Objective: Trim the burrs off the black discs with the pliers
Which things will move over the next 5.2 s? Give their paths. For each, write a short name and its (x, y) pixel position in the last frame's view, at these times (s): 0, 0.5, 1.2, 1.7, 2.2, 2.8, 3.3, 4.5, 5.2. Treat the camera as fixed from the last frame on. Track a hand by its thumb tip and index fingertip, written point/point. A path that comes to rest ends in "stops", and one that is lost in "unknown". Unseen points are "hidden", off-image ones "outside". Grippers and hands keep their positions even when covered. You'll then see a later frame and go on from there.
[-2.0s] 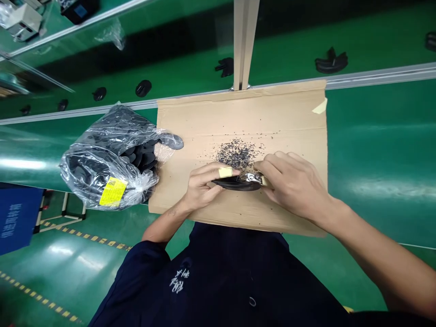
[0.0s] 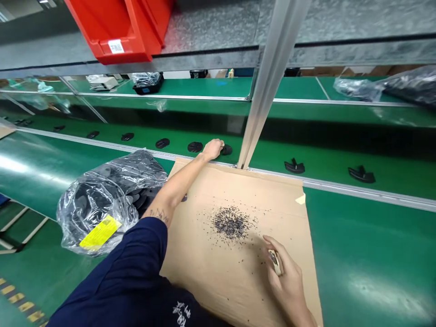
pliers with cream handles: (275, 261) (231, 260) (267, 256) (265, 248) (267, 246) (263, 279) (264, 277) (250, 266) (248, 267)
curved black plastic piece: (225, 150) (211, 257) (249, 257) (249, 247) (242, 249) (235, 266) (234, 263) (226, 263) (226, 265)
flat black disc: (175, 193) (175, 193) (221, 236) (232, 239) (233, 247) (233, 269) (232, 266) (223, 265) (224, 267)
left hand: (221, 146)/(225, 148) (202, 229)/(191, 225) (218, 229)/(216, 217) (230, 231)/(225, 227) (229, 238)/(224, 235) (238, 268)/(248, 257) (238, 269)/(250, 256) (235, 274)/(236, 257) (235, 280)/(233, 260)
right hand: (270, 253)/(261, 236) (228, 252)/(216, 245) (249, 249)/(255, 263) (245, 241)/(250, 254) (242, 244)/(245, 234) (243, 264)/(240, 261) (238, 264)/(240, 260) (253, 257)/(249, 253) (259, 256)/(256, 257)

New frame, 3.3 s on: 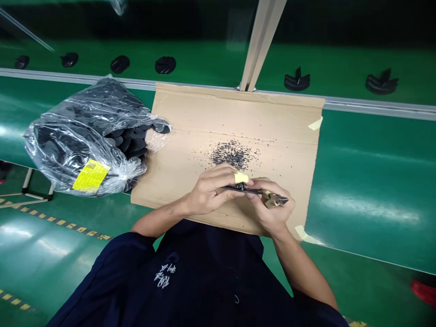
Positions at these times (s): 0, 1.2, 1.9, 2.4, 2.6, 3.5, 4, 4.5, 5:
pliers with cream handles: (274, 199) (257, 191) (256, 192) (258, 198) (271, 194) (258, 192) (258, 192) (254, 193) (284, 205)
curved black plastic piece: (242, 188) (233, 189) (233, 191) (240, 196) (230, 183) (246, 193) (246, 193) (243, 195) (215, 55)
flat black disc: (240, 191) (229, 191) (230, 193) (238, 199) (231, 187) (245, 197) (245, 197) (241, 197) (214, 57)
left hand: (247, 194)/(262, 181) (243, 198)/(244, 184) (242, 203)/(240, 186) (243, 202)/(243, 193) (239, 188)/(238, 175) (235, 191)/(251, 182) (236, 193)/(253, 181) (234, 199)/(250, 185) (213, 66)/(209, 65)
right hand: (246, 190)/(247, 187) (262, 184)/(257, 181) (269, 182)/(265, 183) (255, 189)/(255, 198) (250, 192)/(250, 188) (267, 186)/(263, 182) (271, 185)/(264, 185) (268, 184)/(263, 192) (277, 194)/(274, 198)

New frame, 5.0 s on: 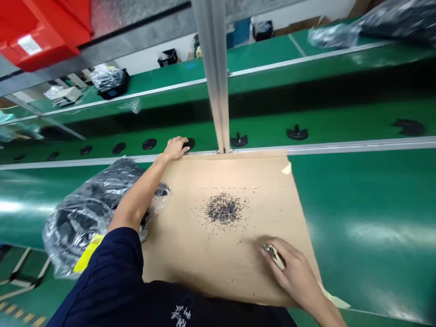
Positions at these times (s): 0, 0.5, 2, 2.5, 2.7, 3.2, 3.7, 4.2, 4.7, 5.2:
pliers with cream handles: (275, 256) (277, 250) (254, 236) (254, 234) (255, 242) (250, 260) (252, 264) (253, 247) (240, 247) (257, 231)
curved black plastic piece: (189, 144) (158, 159) stops
flat black disc: (188, 144) (158, 160) stops
curved black plastic piece: (238, 141) hidden (242, 227) (243, 223) (245, 227) (232, 241) (239, 251) (220, 239) (226, 246) (222, 236)
flat black disc: (161, 190) hidden (220, 237) (223, 233) (222, 238) (220, 253) (223, 261) (209, 252) (213, 257) (210, 246)
right hand: (265, 244)/(264, 249) (266, 240)/(267, 248) (233, 238)/(237, 242) (226, 235)/(234, 234) (227, 239)/(230, 231) (236, 248)/(228, 246) (235, 250)/(228, 249) (234, 248)/(231, 239) (247, 238)/(244, 242) (244, 242)/(244, 230)

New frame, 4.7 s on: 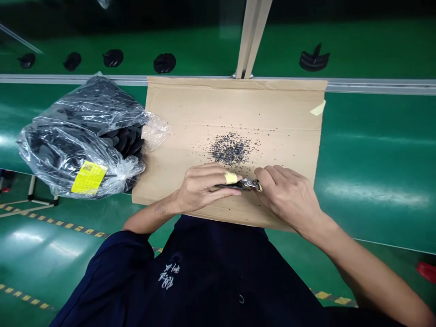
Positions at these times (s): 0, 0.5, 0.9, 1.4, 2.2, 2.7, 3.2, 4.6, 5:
pliers with cream handles: (254, 184) (283, 169) (278, 182) (265, 193) (263, 189) (259, 194) (284, 194) (301, 184) (263, 177)
curved black plastic piece: (236, 184) (229, 175) (239, 177) (239, 178) (239, 189) (242, 195) (223, 121) (186, 45) (186, 45)
flat black disc: (232, 187) (229, 177) (238, 181) (238, 180) (239, 192) (242, 198) (223, 121) (185, 44) (185, 44)
curved black plastic piece: (314, 61) (314, 61) (314, 61) (314, 61) (314, 61) (314, 61) (314, 61) (291, 168) (240, 178)
left hand: (244, 194)/(246, 181) (244, 180)/(241, 170) (239, 179)/(245, 174) (237, 180)/(236, 165) (237, 192)/(253, 179) (236, 198)/(252, 185) (214, 109)/(221, 119) (285, 161)/(302, 139) (138, 128)/(140, 124)
right hand: (265, 176)/(259, 180) (266, 178)/(264, 168) (262, 184)/(264, 173) (246, 188)/(250, 180) (261, 184)/(260, 181) (266, 188)/(266, 195) (264, 187)/(272, 193) (289, 174)/(272, 171) (238, 177)/(238, 169)

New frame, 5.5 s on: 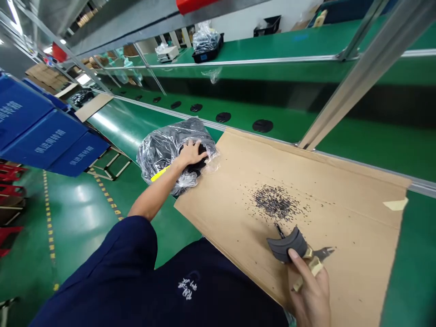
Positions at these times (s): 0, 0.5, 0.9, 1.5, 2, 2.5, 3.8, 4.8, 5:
pliers with cream handles: (314, 262) (308, 257) (313, 258) (310, 259) (309, 257) (312, 259) (307, 244) (305, 244) (321, 261)
curved black plastic piece: (287, 245) (282, 243) (286, 243) (285, 243) (281, 242) (285, 243) (283, 229) (287, 231) (289, 236)
flat black disc: hidden hidden hidden hidden hidden (251, 196) (263, 208) (273, 226) (279, 233)
handful of black discs: (200, 159) (203, 159) (204, 162) (208, 166) (225, 176) (231, 174) (227, 178) stops
left hand: (208, 151)/(200, 142) (200, 130)/(193, 125) (199, 139)/(196, 139) (209, 145)/(200, 143) (217, 166)/(211, 158) (226, 159)/(223, 159) (266, 209)/(265, 201) (273, 224)/(295, 214) (282, 236)/(293, 219)
right hand: (286, 242)/(284, 232) (283, 242)/(281, 233) (286, 241)/(283, 231) (283, 241)/(282, 230) (284, 241)/(281, 233) (287, 243)/(287, 238) (285, 228)/(287, 234) (280, 227)/(287, 232) (283, 233)/(292, 238)

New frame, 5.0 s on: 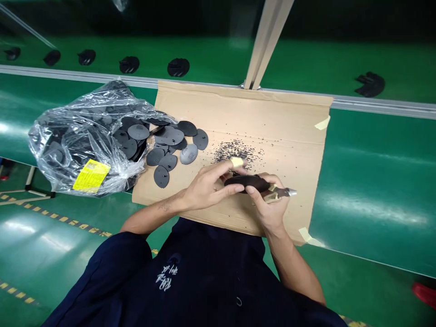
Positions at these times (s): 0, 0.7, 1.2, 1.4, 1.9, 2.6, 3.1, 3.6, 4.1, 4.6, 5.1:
pliers with cream handles: (279, 193) (279, 205) (271, 192) (270, 189) (265, 214) (259, 190) (258, 195) (252, 194) (263, 187) (257, 183) (273, 192)
curved black plastic piece: (251, 183) (245, 192) (241, 187) (226, 184) (230, 205) (223, 183) (225, 186) (226, 190) (226, 189) (238, 177) (232, 186)
flat black disc: (242, 183) (243, 196) (239, 189) (224, 188) (225, 209) (220, 186) (222, 189) (223, 193) (224, 193) (236, 178) (234, 189)
left hand: (244, 186)/(251, 165) (252, 206)/(261, 184) (245, 197)/(256, 177) (237, 190)/(240, 173) (234, 204)/(238, 204) (234, 191)/(233, 180) (237, 199)/(235, 183) (236, 201)/(237, 186) (238, 198)/(240, 184) (236, 178)/(231, 168) (221, 182)/(237, 178)
right hand: (245, 182)/(254, 182) (249, 197)/(254, 192) (247, 190)/(248, 185) (255, 183)/(250, 180) (236, 205)/(244, 205) (241, 202)/(251, 177) (250, 202)/(249, 179) (249, 202)/(246, 185) (252, 191)/(252, 178) (245, 183)/(251, 173) (258, 193)/(258, 180)

